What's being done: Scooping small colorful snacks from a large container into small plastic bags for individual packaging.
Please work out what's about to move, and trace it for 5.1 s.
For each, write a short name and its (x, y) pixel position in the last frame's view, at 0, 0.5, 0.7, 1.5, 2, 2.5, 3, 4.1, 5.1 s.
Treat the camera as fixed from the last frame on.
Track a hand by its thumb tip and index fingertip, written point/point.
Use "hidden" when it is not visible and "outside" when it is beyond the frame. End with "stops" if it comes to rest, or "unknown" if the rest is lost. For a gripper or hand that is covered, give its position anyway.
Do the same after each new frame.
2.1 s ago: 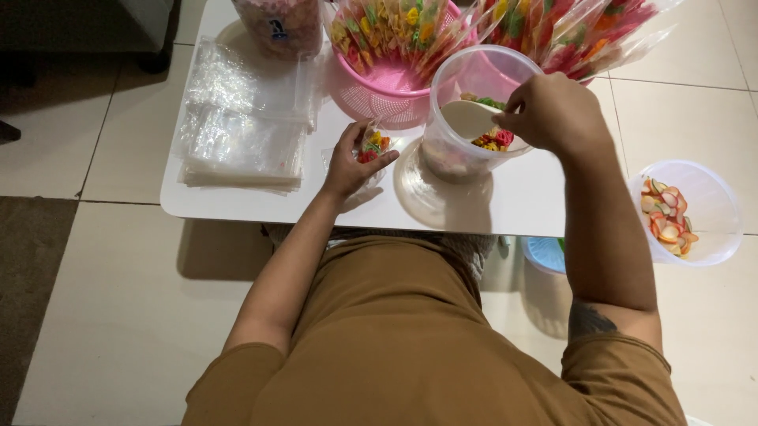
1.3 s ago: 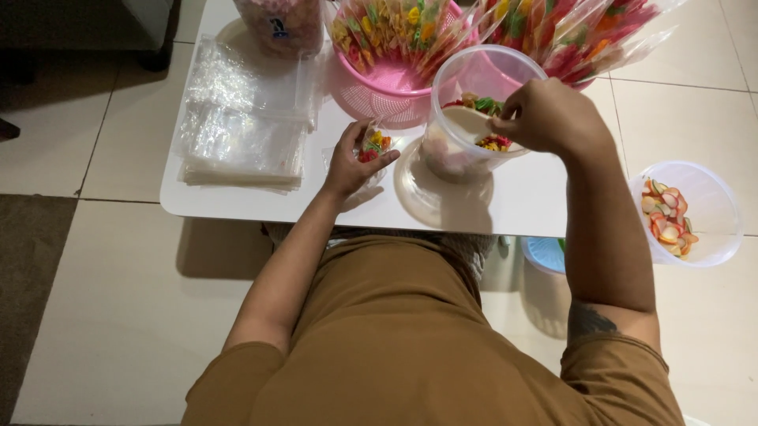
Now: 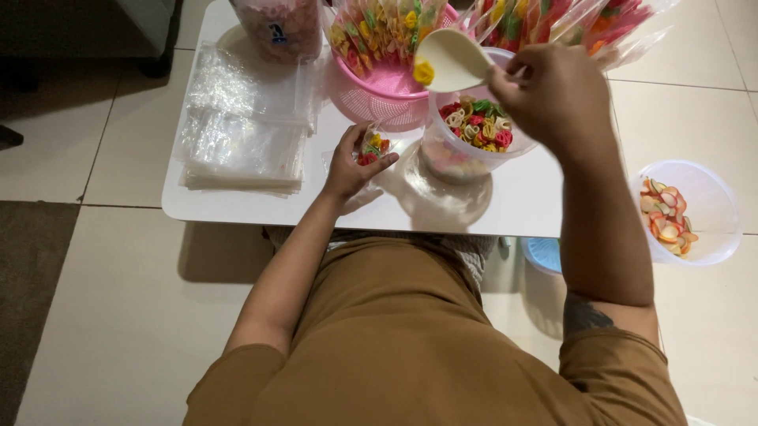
cream plastic spoon: (471, 65) (498, 69) (473, 122) (567, 139) stops
clear tub of colorful curly snacks: (474, 123) (474, 123) (474, 123) (532, 124) (543, 124) (561, 125) stops
small clear bag of colorful snacks: (374, 148) (366, 144) (360, 139) (355, 155) (355, 155) (354, 152) (378, 155) (389, 155) (393, 158)
left hand: (394, 157)/(379, 129) (385, 149)/(375, 120) (359, 135)/(370, 121) (335, 125)/(386, 126) (335, 125)/(385, 125) (339, 123)/(383, 124) (367, 105)/(411, 110) (391, 149)/(393, 155) (402, 157)/(399, 151)
right hand: (487, 77)/(498, 84) (521, 85)/(532, 87) (494, 126)/(500, 123) (489, 146)/(500, 140) (496, 143)/(511, 135) (524, 118)/(542, 111) (373, 188)/(374, 174) (381, 177)/(383, 170) (400, 138)/(397, 162)

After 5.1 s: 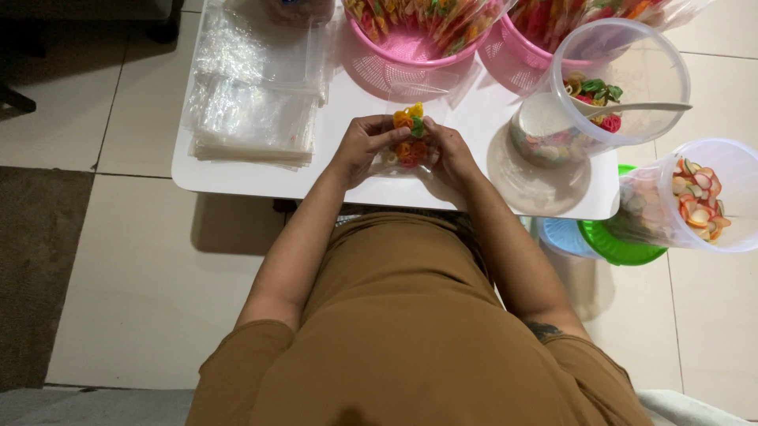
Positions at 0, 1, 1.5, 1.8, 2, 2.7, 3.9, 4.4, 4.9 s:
small clear bag of colorful snacks: (410, 130) (401, 123) (396, 116) (398, 117) (403, 114) (403, 109) (404, 110) (403, 111) (393, 118)
left hand: (418, 130)/(416, 124) (410, 119)/(409, 109) (412, 135)/(411, 116) (406, 123)/(407, 115) (401, 124)/(406, 116) (402, 128)/(403, 110) (403, 127)/(406, 110) (393, 117)/(401, 107) (405, 126)/(401, 113)
right hand: (417, 109)/(413, 135) (405, 139)/(409, 122) (406, 139)/(409, 130) (406, 139)/(405, 133) (406, 137)/(408, 130) (412, 138)/(411, 127) (412, 138)/(410, 129) (424, 123)/(413, 125) (406, 137)/(409, 135)

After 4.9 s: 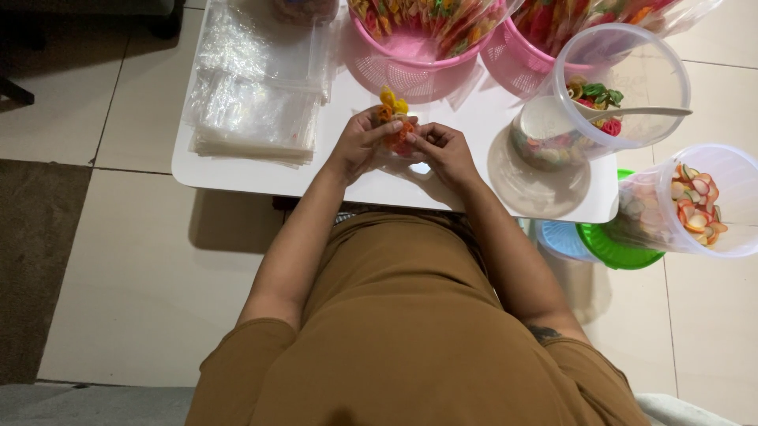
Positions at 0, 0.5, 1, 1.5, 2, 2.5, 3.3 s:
left hand: (408, 125)/(404, 112) (406, 123)/(402, 112) (404, 120)/(402, 111) (381, 96)/(401, 98) (398, 118)/(397, 107) (405, 126)/(401, 104) (422, 132)/(388, 81)
right hand: (408, 136)/(410, 134) (404, 138)/(402, 132) (404, 139)/(400, 134) (408, 135)/(403, 125) (402, 141)/(400, 131) (401, 145)/(398, 130) (392, 174)/(394, 161)

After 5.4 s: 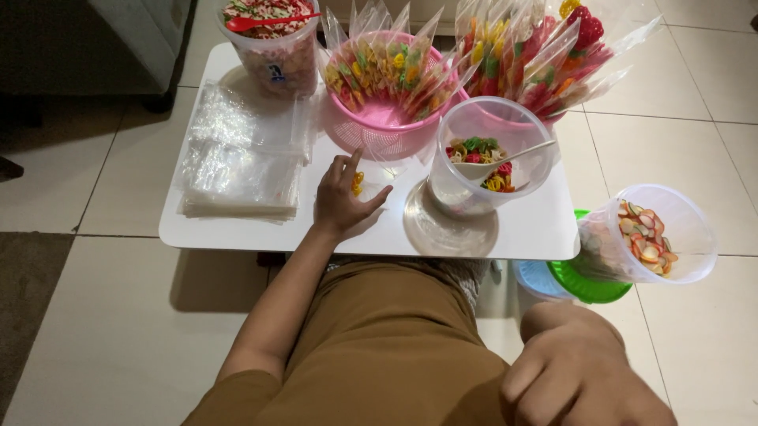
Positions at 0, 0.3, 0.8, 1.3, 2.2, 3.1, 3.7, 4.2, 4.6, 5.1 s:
cream plastic spoon: (496, 163) (496, 163) (484, 167) (481, 166) (471, 118) (503, 132) (479, 154) (493, 165) (496, 159) (487, 124)
right hand: (584, 425)/outside (544, 259)/(543, 252) (500, 170)/(501, 167) (499, 170)/(500, 166) (491, 121)/(506, 132) (521, 138)/(536, 137) (494, 161)/(506, 166) (510, 167)/(529, 178) (515, 159)/(532, 172) (507, 129)/(529, 147)

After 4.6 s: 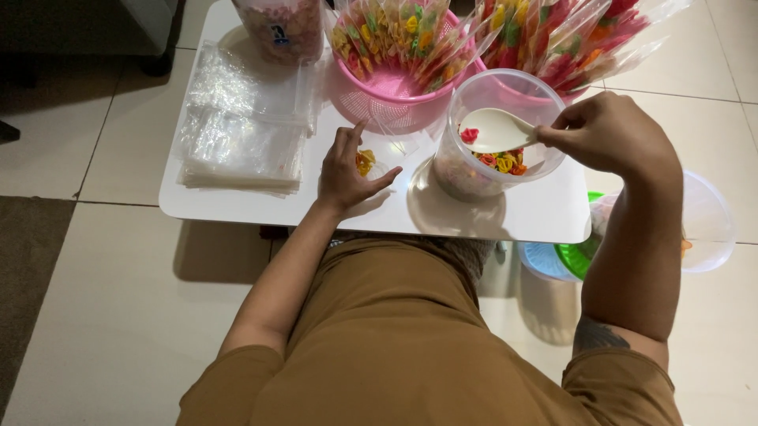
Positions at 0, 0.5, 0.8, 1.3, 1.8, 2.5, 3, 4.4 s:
cream plastic spoon: (513, 133) (506, 94) (464, 90) (510, 76) (490, 134) (517, 111) (474, 92) (496, 146)
right hand: (534, 133)/(550, 148) (527, 100)/(550, 121) (480, 92)/(494, 105) (527, 86)/(547, 94) (500, 143)/(511, 139) (535, 114)/(572, 142) (491, 98)/(507, 108) (508, 147)/(522, 141)

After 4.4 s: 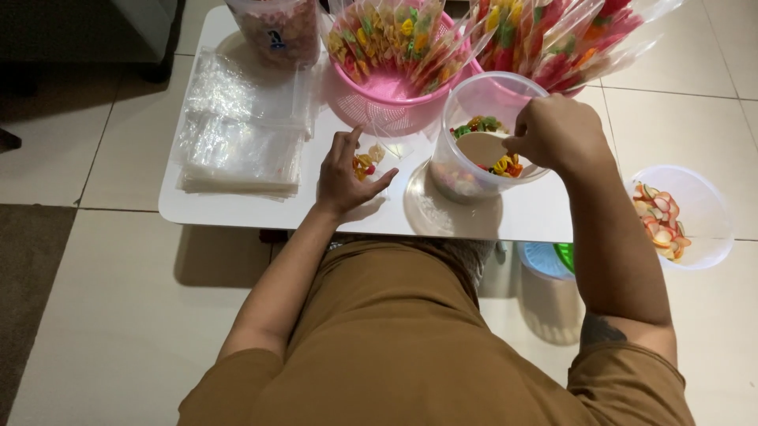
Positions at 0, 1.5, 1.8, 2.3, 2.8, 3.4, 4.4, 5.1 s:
cream plastic spoon: (493, 147) (507, 120) (506, 109) (450, 109) (509, 92) (493, 151) (471, 95) (505, 119)
right hand: (504, 147)/(518, 141) (523, 122)/(540, 138) (521, 112)/(547, 133) (464, 110)/(486, 116) (527, 100)/(549, 110) (504, 154)/(522, 161) (490, 97)/(509, 117) (521, 126)/(531, 131)

